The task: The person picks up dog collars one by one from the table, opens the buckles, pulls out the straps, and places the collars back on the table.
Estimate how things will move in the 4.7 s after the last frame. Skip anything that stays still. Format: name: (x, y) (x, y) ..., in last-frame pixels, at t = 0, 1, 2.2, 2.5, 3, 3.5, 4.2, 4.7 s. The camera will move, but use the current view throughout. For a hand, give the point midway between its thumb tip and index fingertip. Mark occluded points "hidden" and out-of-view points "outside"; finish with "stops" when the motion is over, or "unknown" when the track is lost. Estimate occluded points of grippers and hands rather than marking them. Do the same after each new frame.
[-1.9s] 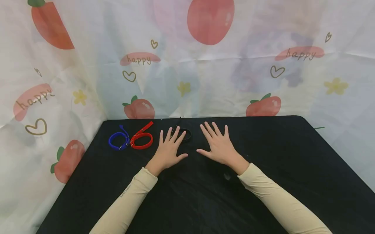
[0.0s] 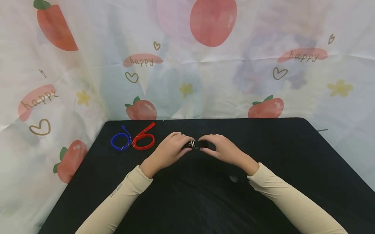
black dog collar: (196, 145) (200, 151) (198, 151) (198, 150) (197, 147) (201, 149) (200, 148) (197, 148)
left hand: (199, 145) (207, 152) (202, 150) (199, 149) (196, 148) (199, 149) (201, 151) (195, 146)
right hand: (207, 146) (210, 151) (208, 152) (211, 151) (211, 151) (214, 153) (210, 148) (211, 149)

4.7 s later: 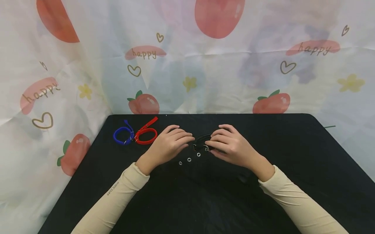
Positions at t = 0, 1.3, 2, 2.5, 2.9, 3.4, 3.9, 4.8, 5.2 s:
left hand: (199, 142) (207, 146) (205, 149) (205, 149) (207, 147) (208, 144) (205, 142) (204, 145) (202, 145)
right hand: (215, 146) (216, 147) (213, 150) (214, 149) (212, 147) (212, 143) (219, 139) (213, 143) (214, 142)

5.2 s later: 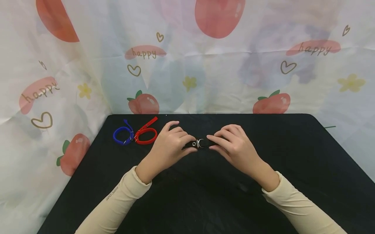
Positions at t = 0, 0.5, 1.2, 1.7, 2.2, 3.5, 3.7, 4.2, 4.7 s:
right hand: (215, 142) (211, 147) (214, 145) (213, 147) (213, 147) (209, 149) stops

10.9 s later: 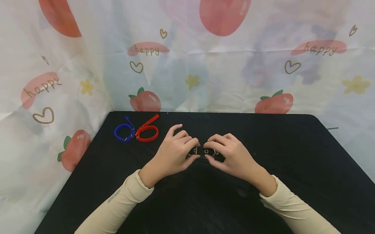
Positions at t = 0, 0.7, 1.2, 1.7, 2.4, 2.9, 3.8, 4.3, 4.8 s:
black dog collar: (202, 151) (206, 149) (209, 149) (207, 148) (205, 147) (210, 150) (216, 131) (227, 124) (242, 121)
left hand: (205, 151) (204, 147) (200, 145) (201, 144) (208, 147) (214, 148) (200, 134) (204, 127) (212, 127)
right hand: (212, 151) (215, 151) (232, 151) (223, 150) (215, 148) (219, 147) (257, 127) (270, 124) (284, 120)

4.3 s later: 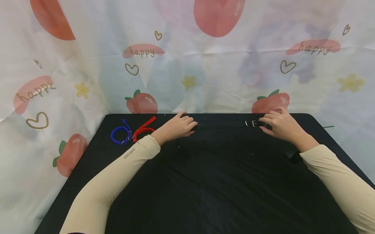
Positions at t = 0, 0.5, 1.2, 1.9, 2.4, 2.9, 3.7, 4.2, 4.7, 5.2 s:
black dog collar: (221, 125) (237, 123) (233, 132) stops
red dog collar: (143, 132) (143, 132) (143, 132) (143, 132) (143, 132) (143, 132) (143, 135) (154, 133) (179, 131) (194, 141)
left hand: (200, 128) (209, 128) (201, 134) (207, 141) (182, 129) (149, 134) (146, 145) (156, 142) (180, 141) (191, 147)
right hand: (266, 124) (280, 120) (282, 133) (272, 137) (249, 126) (185, 121) (159, 142) (172, 139) (195, 140) (213, 149)

